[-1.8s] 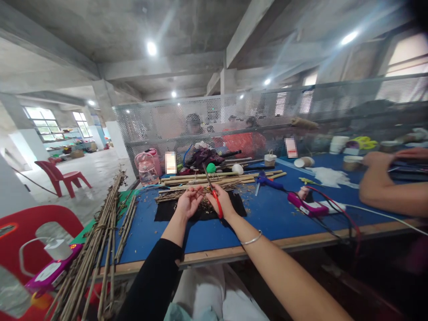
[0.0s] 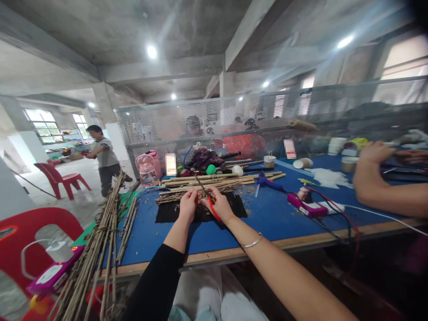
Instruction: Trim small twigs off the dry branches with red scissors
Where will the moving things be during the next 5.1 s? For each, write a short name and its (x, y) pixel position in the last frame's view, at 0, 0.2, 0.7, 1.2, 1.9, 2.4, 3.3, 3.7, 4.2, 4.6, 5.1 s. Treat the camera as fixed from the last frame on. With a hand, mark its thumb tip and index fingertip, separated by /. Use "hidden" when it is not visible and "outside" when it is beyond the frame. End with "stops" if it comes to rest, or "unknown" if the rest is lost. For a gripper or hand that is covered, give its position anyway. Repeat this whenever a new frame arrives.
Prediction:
red-handled scissors: (208, 200) (223, 191) (215, 196) (209, 201) stops
small bunch of short twig pieces: (203, 197) (204, 198) (207, 199) (210, 200) stops
left hand: (200, 190)/(201, 192) (201, 192)/(201, 193) (203, 195)/(203, 194) stops
right hand: (207, 201)/(206, 191) (218, 193)/(223, 187) (215, 197)/(217, 196) (204, 204)/(210, 199) stops

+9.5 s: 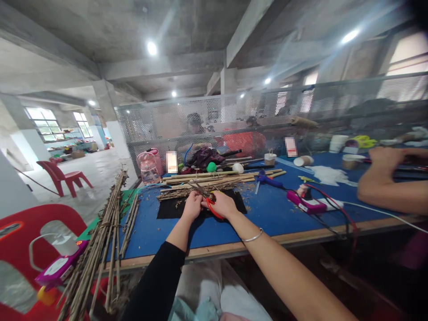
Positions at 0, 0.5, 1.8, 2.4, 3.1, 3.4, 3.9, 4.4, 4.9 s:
red-handled scissors: (207, 200) (206, 199) (214, 187) (210, 184) (207, 197) stops
small bunch of short twig pieces: (211, 198) (211, 198) (222, 203) (217, 200) (211, 197) stops
right hand: (203, 203)/(212, 200) (203, 204)/(211, 199) (207, 186)/(214, 204) (203, 184)/(209, 194) (204, 201)/(210, 195) stops

